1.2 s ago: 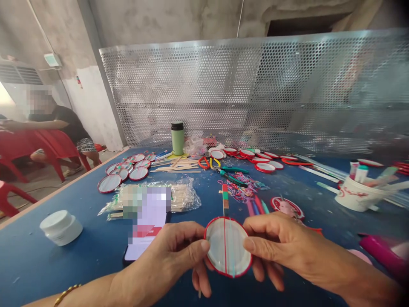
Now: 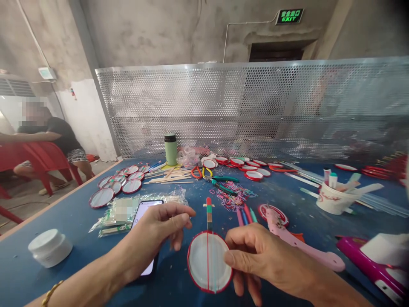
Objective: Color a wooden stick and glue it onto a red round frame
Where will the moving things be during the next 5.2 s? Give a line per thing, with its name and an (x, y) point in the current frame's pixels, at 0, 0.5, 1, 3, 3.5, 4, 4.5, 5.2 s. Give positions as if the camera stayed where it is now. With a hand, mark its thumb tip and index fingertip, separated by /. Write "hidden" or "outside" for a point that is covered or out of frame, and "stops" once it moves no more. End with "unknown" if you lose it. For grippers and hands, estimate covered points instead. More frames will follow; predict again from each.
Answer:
red round frame with colored stick: (210, 261) (208, 268) (208, 264) (214, 235) (215, 226) (221, 209) (221, 211) (213, 226)
left hand: (191, 216)/(193, 215) (206, 213)/(204, 218) (206, 214)/(204, 220) (183, 237)/(179, 242) unknown
right hand: (218, 259)/(227, 271) (217, 263)/(223, 274) (218, 259)/(223, 271) (224, 227)/(227, 245) (226, 222)/(231, 242) (229, 209)/(235, 228) (231, 209)/(234, 229) (222, 221)/(230, 241)

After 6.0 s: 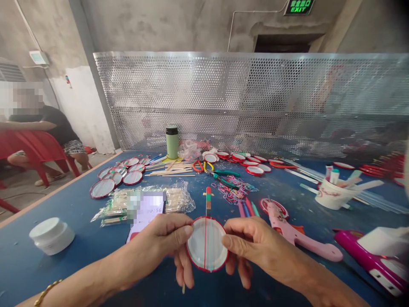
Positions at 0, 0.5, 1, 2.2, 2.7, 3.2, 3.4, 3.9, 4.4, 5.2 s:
red round frame with colored stick: (207, 244) (213, 257) (215, 257) (216, 269) (210, 266) (212, 267) (214, 258) (229, 281) stops
thin wooden toothpick: (183, 289) (191, 304) (197, 304) hidden hidden hidden outside hidden hidden hidden
left hand: (199, 223)/(200, 249) (205, 237)/(205, 263) (205, 233)/(206, 263) (205, 263)/(200, 281) unknown
right hand: (219, 239)/(221, 253) (225, 210)/(217, 236) (220, 225)/(228, 256) (219, 224)/(217, 236) (216, 230)/(217, 241) (215, 226)/(218, 238) (216, 221)/(229, 236) (216, 228)/(229, 240) (216, 227)/(215, 226) (215, 223)/(216, 230)

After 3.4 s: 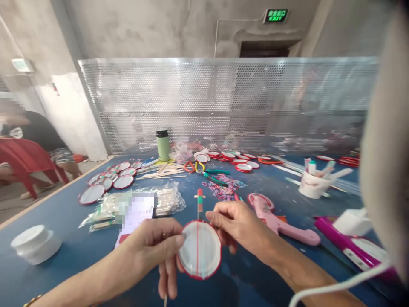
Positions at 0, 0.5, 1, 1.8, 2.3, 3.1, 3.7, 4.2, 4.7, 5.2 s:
red round frame with colored stick: (199, 249) (212, 268) (212, 268) (211, 269) (207, 267) (208, 275) (207, 273) (207, 271) (206, 270) (186, 223)
thin wooden toothpick: (166, 301) hidden hidden hidden hidden hidden hidden hidden hidden (149, 266)
left hand: (187, 236)/(184, 256) (201, 265)/(191, 277) (201, 267)/(195, 280) (199, 265)/(194, 278) (198, 255)/(197, 274) (194, 266)/(194, 281) (195, 258)/(196, 274) (195, 257)/(194, 272) (195, 258)/(193, 274) (174, 214)/(169, 231)
right hand: (201, 214)/(214, 228) (201, 221)/(215, 232) (201, 221)/(202, 221) (200, 217)/(204, 224) (213, 194)/(208, 215) (204, 213)/(210, 226) (202, 209)/(210, 226) (202, 211)/(211, 226) (212, 194)/(207, 215) (209, 198)/(208, 212)

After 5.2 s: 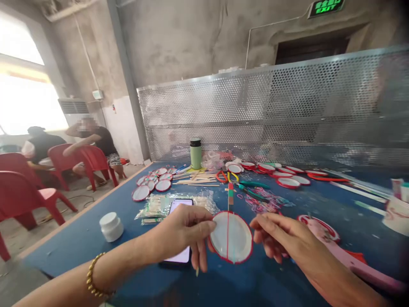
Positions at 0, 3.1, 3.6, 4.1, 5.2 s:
plain red round frame: (289, 182) (289, 182) (289, 182) (295, 186) (279, 183)
left hand: (219, 225)/(213, 241) (268, 283)/(266, 292) (257, 182)/(256, 187) (304, 195)/(300, 188) (253, 180)/(256, 163)
right hand: (253, 214)/(250, 230) (261, 229)/(274, 242) (252, 273)/(247, 276) (247, 279)/(253, 289) (286, 186)/(283, 190)

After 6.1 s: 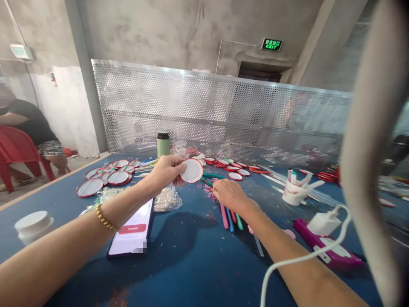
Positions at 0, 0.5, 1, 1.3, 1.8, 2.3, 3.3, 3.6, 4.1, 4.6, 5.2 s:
plain red round frame: (191, 171) (193, 178) (195, 188) (197, 202) (197, 209) (194, 202) (191, 201) (195, 197) (189, 179) (188, 174) (190, 171)
small rubber band: hidden hidden (209, 186) (205, 187) (204, 181) (201, 183) (208, 180) (193, 179) (185, 193) (182, 185) (183, 186)
left hand: (187, 167)/(189, 172) (189, 175)/(187, 180) (190, 187)/(193, 187) (195, 194)/(197, 196) (205, 188)/(202, 195) (197, 185)/(201, 191) (207, 185)/(200, 193) (197, 183)/(192, 189) (187, 174)/(190, 175) (184, 174)/(190, 169) (183, 168)/(187, 165)
right hand: (218, 189)/(216, 194) (216, 194)/(212, 196) (214, 187)/(211, 187) (207, 186)/(208, 187) (206, 185)/(204, 181) (205, 189)/(203, 184) (229, 172)/(227, 176) (205, 184)/(194, 184) (187, 198)/(181, 204) (187, 195)/(179, 196) (185, 196)/(176, 195)

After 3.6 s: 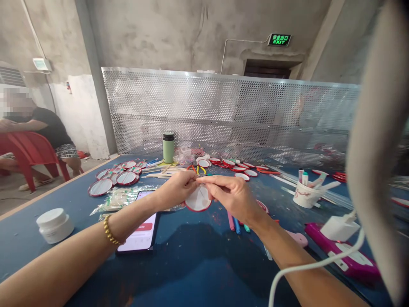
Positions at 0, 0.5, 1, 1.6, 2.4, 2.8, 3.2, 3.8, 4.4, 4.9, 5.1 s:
plain red round frame: (199, 197) (193, 180) (192, 175) (194, 172) (194, 173) (197, 173) (195, 174) (196, 176) (198, 182) (202, 184) (204, 183)
small rubber band: (197, 180) (188, 193) (185, 186) (187, 187) (188, 186) (191, 188) hidden hidden hidden hidden hidden
left hand: (200, 184)/(196, 189) (191, 174)/(193, 176) (188, 174)/(193, 170) (187, 168)/(191, 166) (187, 169)/(190, 164) (187, 172)/(191, 166) (187, 173)/(191, 167) (186, 176)/(189, 170) (189, 180)/(195, 174) (200, 193)/(197, 193) (203, 193)/(198, 197)
right hand: (209, 185)/(197, 184) (191, 198)/(184, 204) (191, 195)/(183, 196) (188, 196)/(179, 195) (190, 192)/(188, 188) (192, 189)/(197, 183) (194, 187)/(202, 180) (196, 189)/(202, 181) (200, 186)/(198, 189) (203, 184)/(203, 187) (204, 183)/(203, 185)

